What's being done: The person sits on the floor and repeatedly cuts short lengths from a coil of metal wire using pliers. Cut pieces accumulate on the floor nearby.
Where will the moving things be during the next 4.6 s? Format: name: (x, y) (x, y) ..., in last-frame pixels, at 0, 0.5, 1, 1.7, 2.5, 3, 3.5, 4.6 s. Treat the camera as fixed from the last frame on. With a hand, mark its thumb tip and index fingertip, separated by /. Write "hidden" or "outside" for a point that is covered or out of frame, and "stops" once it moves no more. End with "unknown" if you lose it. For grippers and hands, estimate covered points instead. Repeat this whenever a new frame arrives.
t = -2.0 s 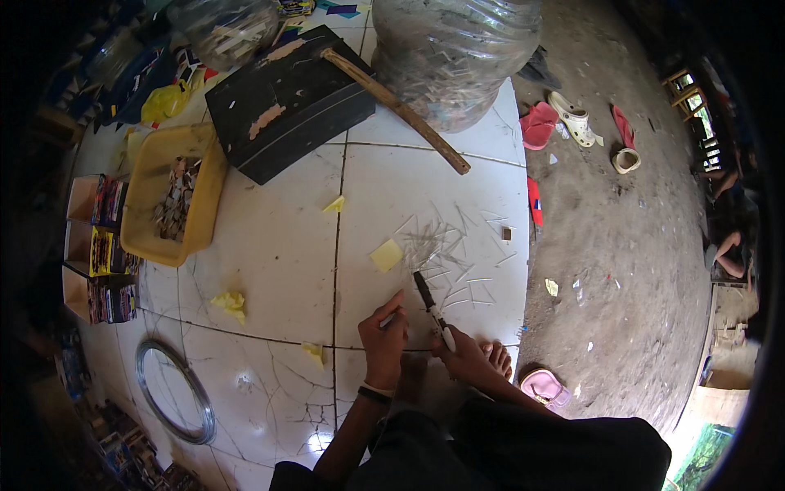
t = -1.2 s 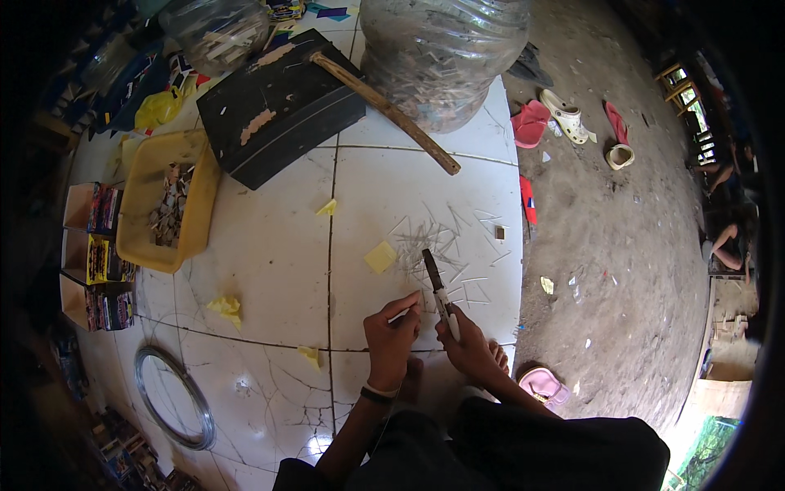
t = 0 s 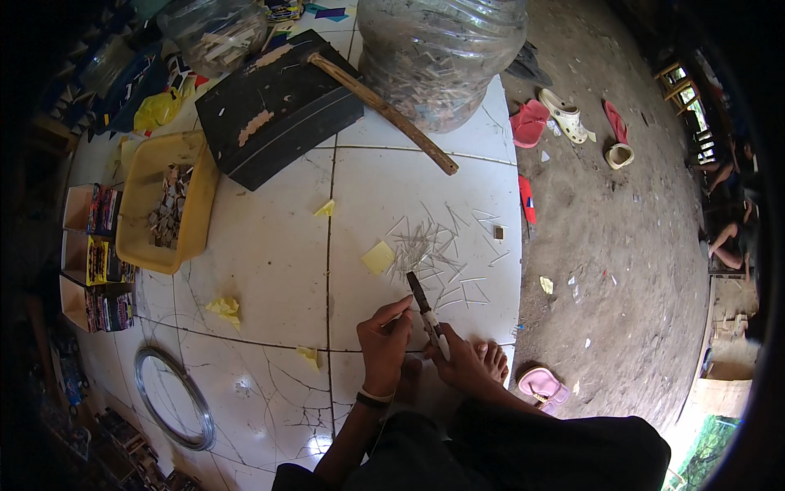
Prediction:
cutting pliers with white handles: (427, 313) (424, 315) (424, 317) (422, 317) (429, 309) (428, 313) (424, 314) (432, 293)
right hand: (428, 349)/(431, 333) (427, 348)/(431, 327) (426, 358)/(429, 336) (425, 350)/(428, 327) (430, 344)/(433, 320) (424, 356)/(431, 343) (421, 353)/(426, 334) (430, 328)/(431, 319)

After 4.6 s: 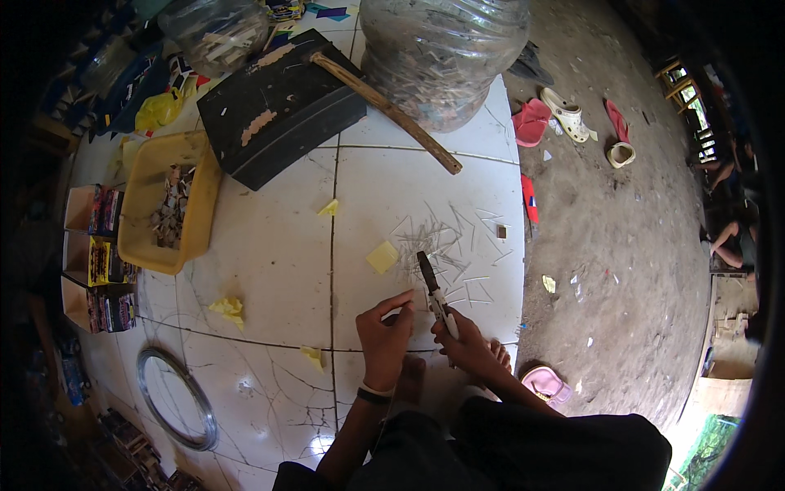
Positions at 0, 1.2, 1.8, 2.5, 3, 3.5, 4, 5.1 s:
cutting pliers with white handles: (435, 292) (428, 314) (424, 313) (442, 286) (432, 308) (430, 310) (429, 313) (438, 286)
left hand: (411, 306)/(413, 295) (413, 307)/(413, 295) (393, 306)/(394, 296) (419, 305)/(418, 294) (409, 308)/(411, 295) (411, 309)/(413, 295) (412, 308)/(412, 295) (420, 306)/(418, 293)
right hand: (434, 327)/(435, 318) (427, 355)/(431, 341) (424, 347)/(427, 332) (439, 321)/(441, 310) (435, 342)/(436, 315) (433, 347)/(434, 329) (425, 347)/(428, 337) (433, 322)/(433, 309)

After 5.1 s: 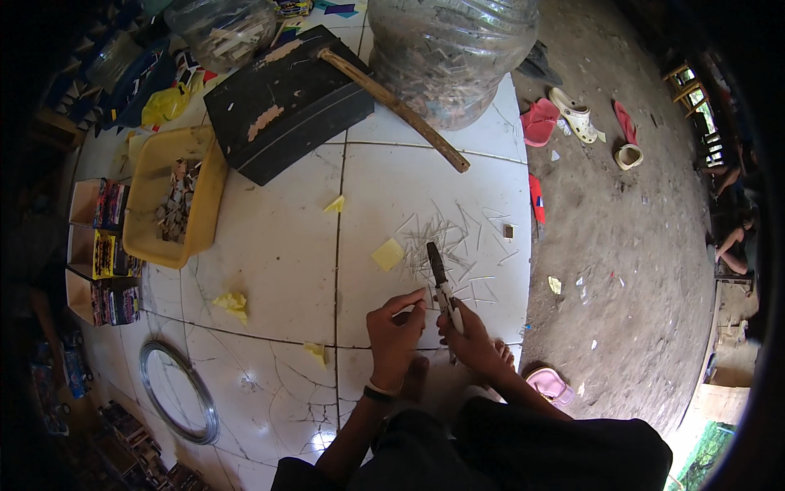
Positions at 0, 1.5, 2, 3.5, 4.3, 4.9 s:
cutting pliers with white handles: (443, 285) (431, 314) (430, 309) (435, 305) (435, 309) (430, 299)
left hand: (424, 304)/(423, 292) (414, 310)/(415, 297) (409, 304)/(411, 295) (416, 300)/(417, 284) (417, 307)/(417, 288) (411, 295)/(412, 279)
right hand: (437, 321)/(437, 308) (427, 357)/(434, 342) (428, 344)/(433, 325) (434, 340)/(437, 313) (435, 344)/(437, 321) (429, 339)/(433, 327)

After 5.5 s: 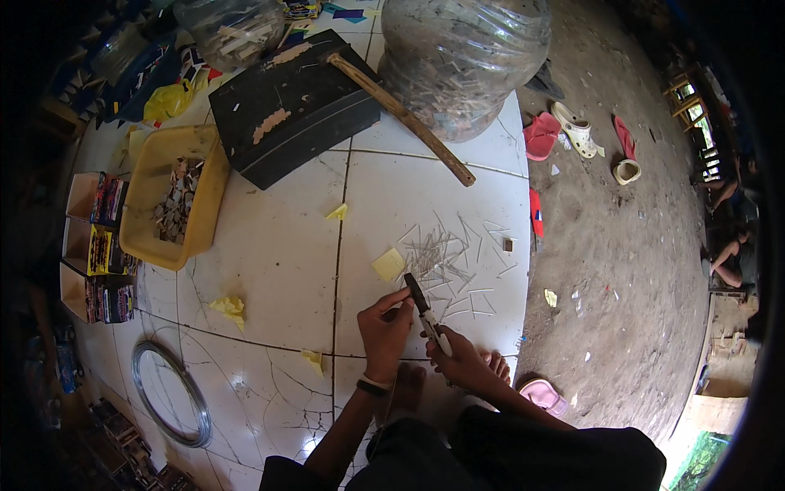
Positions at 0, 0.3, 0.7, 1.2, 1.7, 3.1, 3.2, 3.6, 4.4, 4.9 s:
cutting pliers with white handles: (426, 313) (438, 297) (432, 310) (433, 314) (436, 309) (429, 305) (430, 308) (434, 309) (438, 305) (454, 287)
thin metal wire strand: (394, 308) (402, 310) (398, 306) (399, 310) (404, 311) (391, 321) (388, 318) (394, 310) (402, 306) (418, 308)
left hand: (409, 300)/(410, 288) (418, 303)/(420, 292) (415, 298)/(415, 287) (416, 301)/(417, 289) (418, 306)/(420, 282) (405, 310)/(403, 291) (403, 307)/(402, 290) (412, 299)/(412, 285) (421, 295)/(420, 279) (435, 300)/(435, 283)
right hand: (426, 344)/(426, 336) (433, 330)/(433, 322) (434, 345)/(435, 322) (436, 348)/(437, 324) (436, 345)/(441, 320) (427, 340)/(429, 334) (429, 337)/(431, 328) (432, 338)/(435, 325) (438, 335)/(442, 311) (448, 315)/(454, 295)

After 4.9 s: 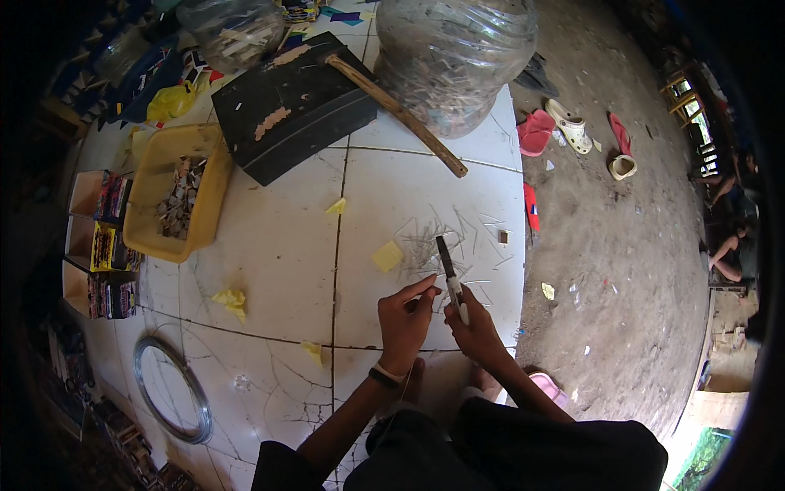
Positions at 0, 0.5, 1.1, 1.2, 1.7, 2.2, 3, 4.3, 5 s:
cutting pliers with white handles: (451, 279) (435, 302) (434, 306) stops
thin metal wire strand: (416, 300) (404, 304) (401, 308) (401, 308) (402, 310) (402, 317) (392, 310) (395, 313) (399, 314)
left hand: (432, 291)/(432, 274) (419, 296)/(419, 279) (417, 297)/(418, 280) (417, 298)/(419, 281) (417, 300)/(418, 285) (415, 308)/(418, 290) (408, 300)/(409, 285) (411, 304)/(412, 288) (412, 311)/(413, 287)
right hand: (445, 306)/(451, 287) (432, 331)/(439, 300) (433, 336)/(438, 305) (434, 337)/(437, 306) (434, 338)/(438, 306) (425, 345)/(435, 328) (429, 328)/(432, 308) (431, 336)/(434, 311) (433, 335)/(434, 309)

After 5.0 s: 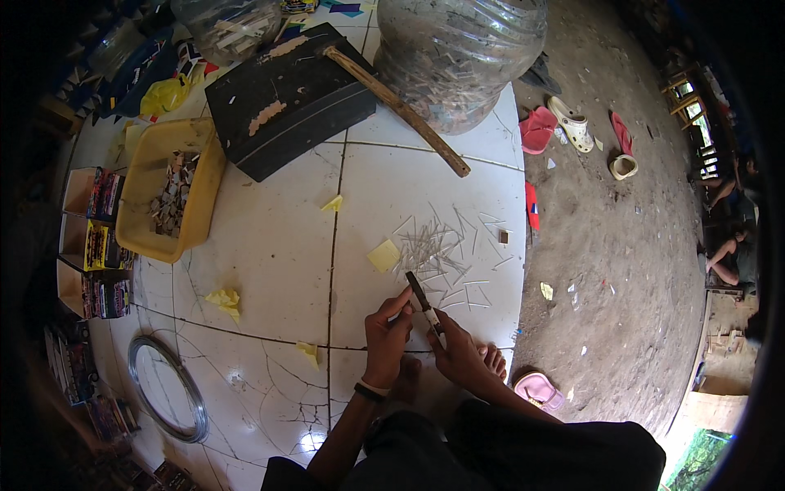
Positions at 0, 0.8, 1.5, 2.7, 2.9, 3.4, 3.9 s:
cutting pliers with white handles: (427, 309) (425, 312) (440, 289) (430, 314) (428, 312) (423, 311) (425, 301)
right hand: (430, 336)/(432, 309) (422, 337)/(429, 327) (435, 318)/(442, 298) (429, 340)/(433, 315) (426, 340)/(431, 320) (423, 335)/(428, 322) (420, 329)/(423, 322)

